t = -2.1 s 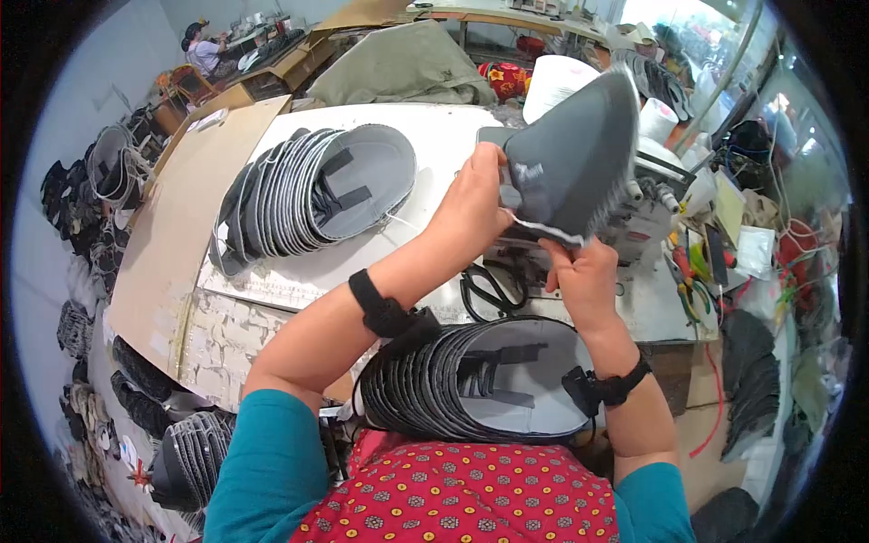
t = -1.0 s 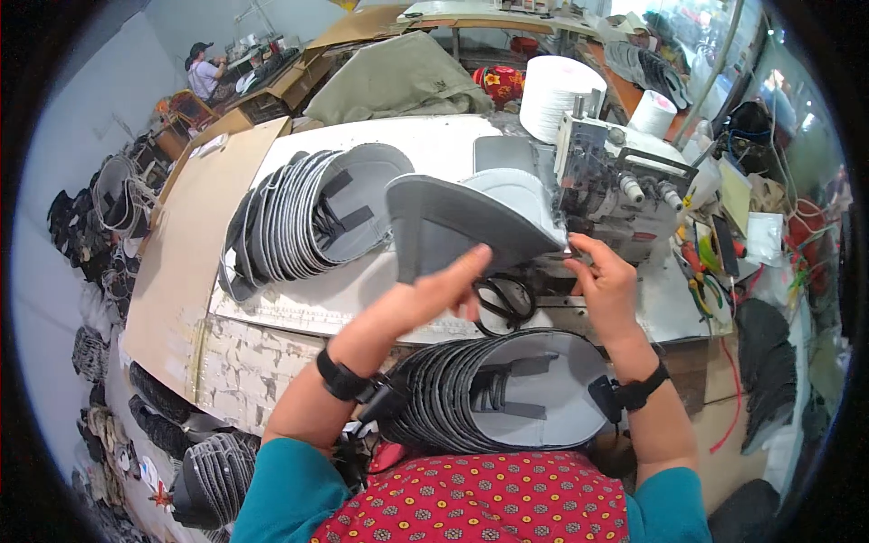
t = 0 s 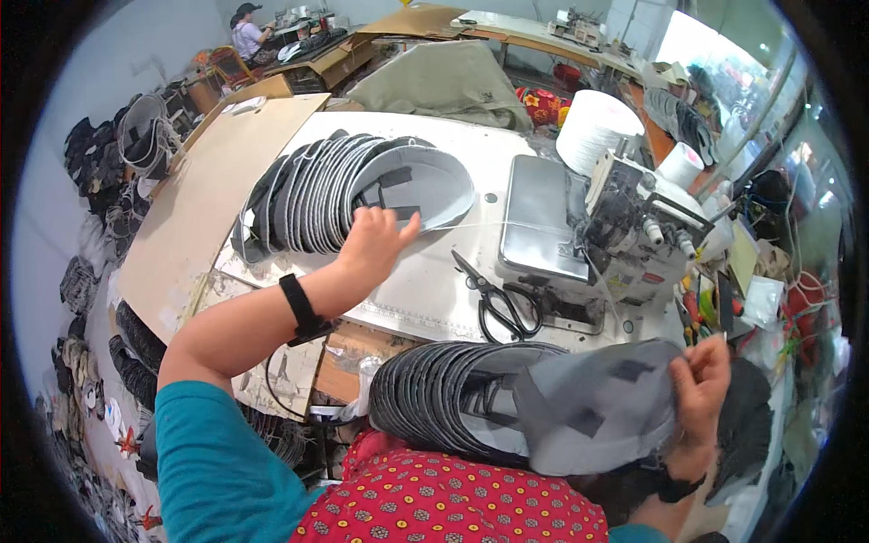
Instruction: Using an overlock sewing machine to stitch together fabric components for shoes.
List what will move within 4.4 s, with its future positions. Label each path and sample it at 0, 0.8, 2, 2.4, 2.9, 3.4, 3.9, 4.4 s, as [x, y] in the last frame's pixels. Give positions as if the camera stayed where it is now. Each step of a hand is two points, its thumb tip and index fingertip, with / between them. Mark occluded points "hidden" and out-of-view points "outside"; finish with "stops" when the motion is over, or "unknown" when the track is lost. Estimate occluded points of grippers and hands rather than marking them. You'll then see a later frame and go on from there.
grey fabric shoe upper: [600, 407] [537, 209] [578, 187] [549, 247] [520, 194] [546, 212] [508, 149] [394, 185]
grey fabric shoe upper: [496, 400] [496, 400] [496, 400] [496, 400] [496, 400] [496, 400] [520, 404] [729, 386]
left hand: [384, 242]/[413, 215] [499, 159]/[503, 183] [520, 237]/[524, 194] [510, 242]/[521, 224] [470, 166]/[468, 188] [530, 263]/[521, 250] [478, 196]/[497, 189] [364, 227]/[373, 210]
right hand: [676, 363]/[692, 364] [571, 270]/[567, 264] [565, 276]/[566, 269] [572, 316]/[568, 307] [560, 293]/[562, 277] [588, 322]/[597, 307] [567, 387]/[581, 373] [655, 331]/[669, 317]

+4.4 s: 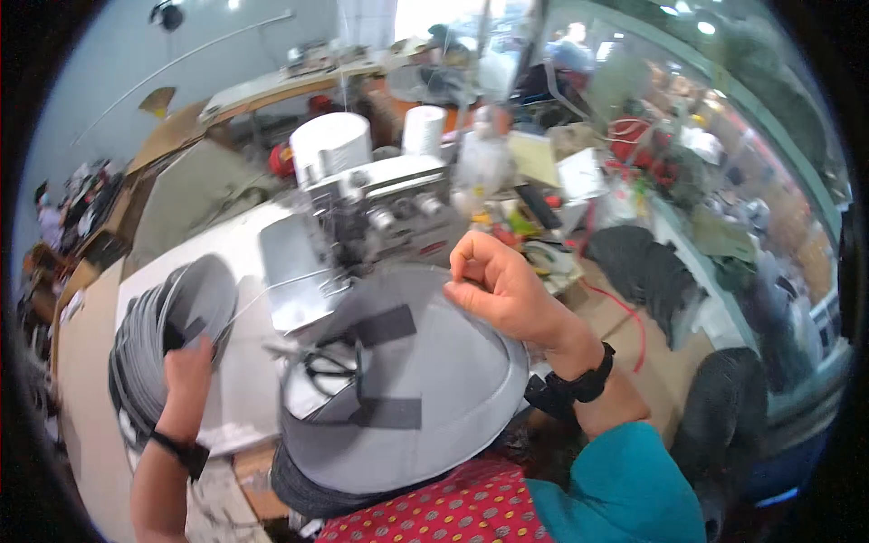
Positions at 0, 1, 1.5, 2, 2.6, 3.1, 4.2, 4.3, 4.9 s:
grey fabric shoe upper: [201, 310] [175, 322] [175, 322] [175, 322] [175, 322] [175, 322] hidden hidden hidden
grey fabric shoe upper: [405, 380] [266, 289] [293, 289] [300, 243] [289, 296] [267, 293] [222, 295] [219, 304] [198, 309]
grey fabric shoe upper: hidden [390, 427] [390, 427] [390, 427] [390, 427] [390, 427] [427, 417] [422, 399] [338, 316]
left hand: [207, 358]/[205, 338] [256, 270]/[258, 295] [318, 343]/[328, 328] [308, 294]/[286, 252] [262, 273]/[280, 284] [255, 287]/[266, 307] [246, 340]/[256, 304] [229, 350]/[238, 314] [272, 338]/[271, 346]
right hand: [452, 299]/[456, 278] [363, 315]/[356, 294] [369, 308]/[363, 303] [354, 305]/[353, 296] [382, 335]/[373, 333] [369, 307]/[361, 291] [505, 323]/[506, 309] [500, 298]/[503, 278] [420, 290]/[401, 281]

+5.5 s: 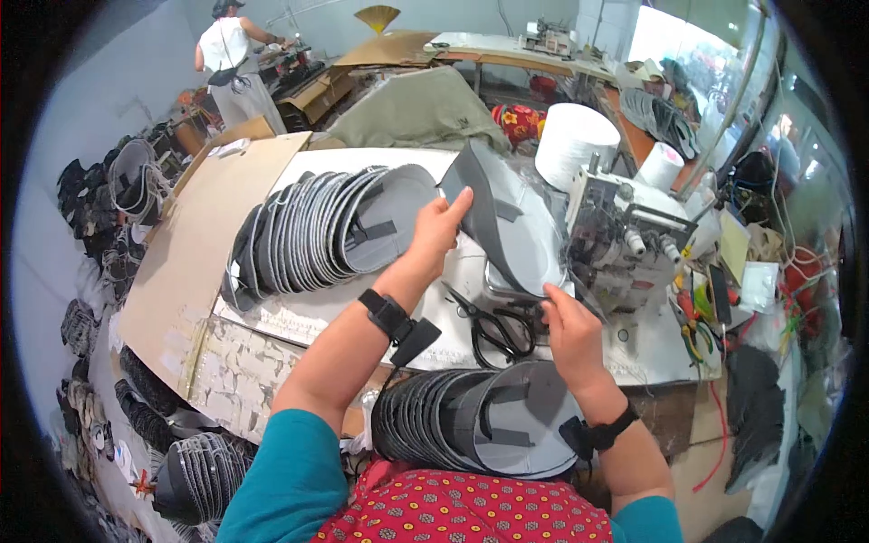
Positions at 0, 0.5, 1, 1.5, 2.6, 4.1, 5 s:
grey fabric shoe upper: [505, 221] [523, 263] [554, 216] [562, 274] [491, 260] [401, 217] [401, 217]
grey fabric shoe upper: [527, 421] [527, 421] [527, 421] [527, 421] [527, 421] [528, 259] [514, 274]
left hand: [469, 192]/[460, 216] [535, 318]/[539, 300] [506, 268]/[510, 232] [515, 276]/[529, 236] [498, 299]/[486, 324] [482, 257]/[480, 270] [526, 329]/[530, 308]
right hand: [546, 305]/[548, 288] [579, 294]/[576, 281] [570, 292]/[571, 288] [570, 315]/[572, 294] [572, 297]/[572, 282] [588, 297]/[575, 292] [576, 301]/[575, 282]

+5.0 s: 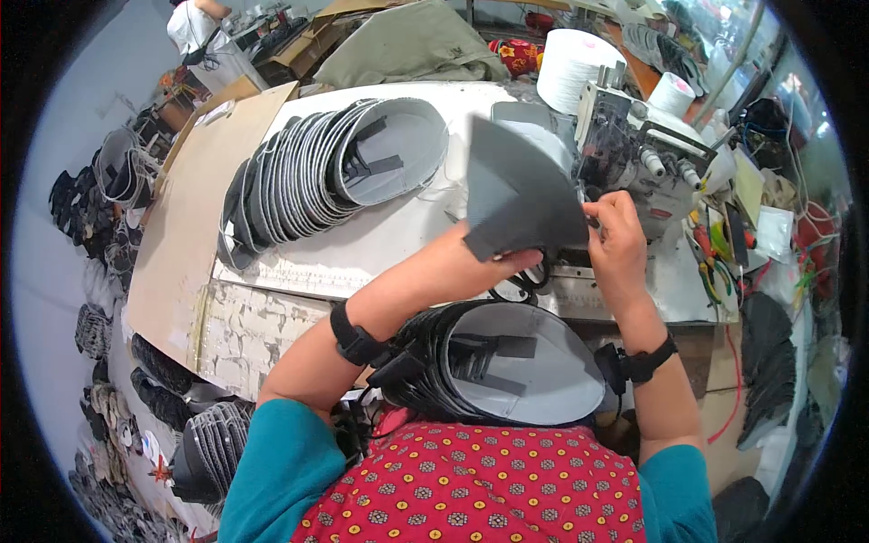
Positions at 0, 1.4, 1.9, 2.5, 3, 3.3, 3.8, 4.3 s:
grey fabric shoe upper: [523, 190] [527, 158] [501, 174] [500, 97] [389, 153] stops
grey fabric shoe upper: [524, 364] [524, 364] [524, 364] [521, 358] [489, 335] [488, 317] [488, 324] [501, 338]
left hand: [538, 254]/[542, 231] [468, 111]/[481, 130] [514, 217]/[510, 243] [495, 150]/[508, 142] [410, 184]/[422, 156] [424, 204]/[413, 190] [426, 374]/[427, 293] [465, 379]/[438, 279]
right hand: [590, 227]/[588, 206] [574, 240]/[572, 232] [581, 229]/[585, 204] [578, 352]/[581, 329] [572, 340]/[579, 316] [575, 332]/[582, 313] [569, 314]/[573, 297] [574, 284]/[573, 269]

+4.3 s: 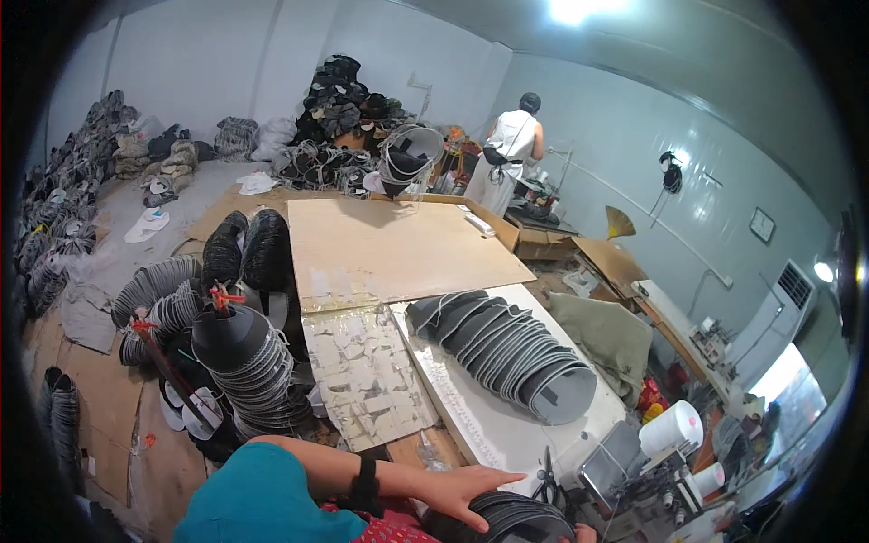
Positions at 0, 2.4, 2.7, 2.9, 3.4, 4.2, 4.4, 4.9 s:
grey fabric shoe upper: [532, 524] hidden hidden hidden outside [626, 451] [615, 444] [631, 463]

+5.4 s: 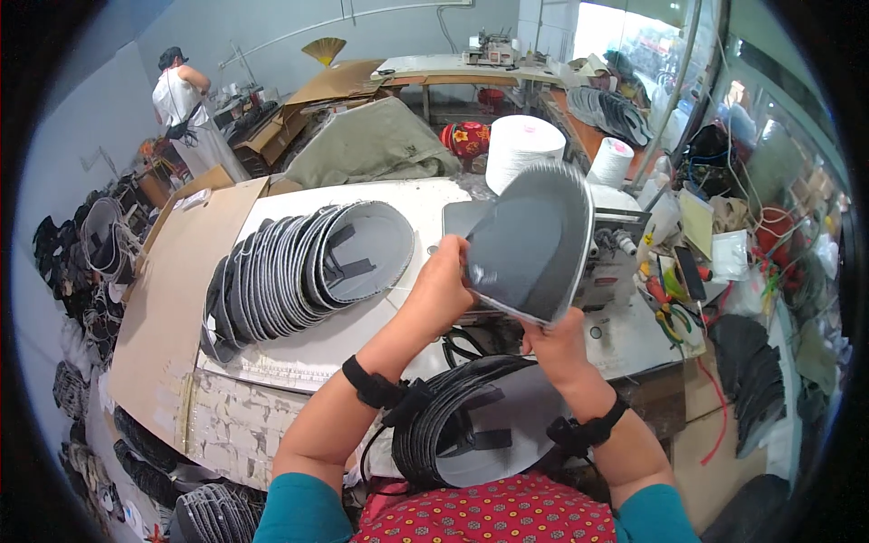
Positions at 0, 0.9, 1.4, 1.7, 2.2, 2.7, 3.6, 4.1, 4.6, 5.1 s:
grey fabric shoe upper: [532, 244] [455, 248] [466, 264] [473, 225] [368, 256] [361, 258] stops
grey fabric shoe upper: [500, 425] [500, 425] [500, 425] [522, 404] [569, 354] [494, 297] [459, 280] [511, 230] [482, 274] [466, 246]
left hand: [472, 286]/[466, 242] [406, 229]/[411, 243] [483, 323]/[477, 309] [486, 253]/[466, 205] [380, 290]/[386, 273] [436, 270]/[454, 282] [477, 338]/[467, 334] [477, 272]/[470, 240] [471, 281]/[479, 261] [414, 231]/[427, 246]
right hand: [522, 317]/[519, 307] [514, 322]/[515, 309] [543, 327]/[545, 319] [552, 377]/[555, 365] [666, 330]/[679, 336] [553, 302]/[545, 300] [532, 311]/[524, 294] [536, 302]/[537, 293] [552, 334]/[555, 312] [525, 321]/[524, 312]

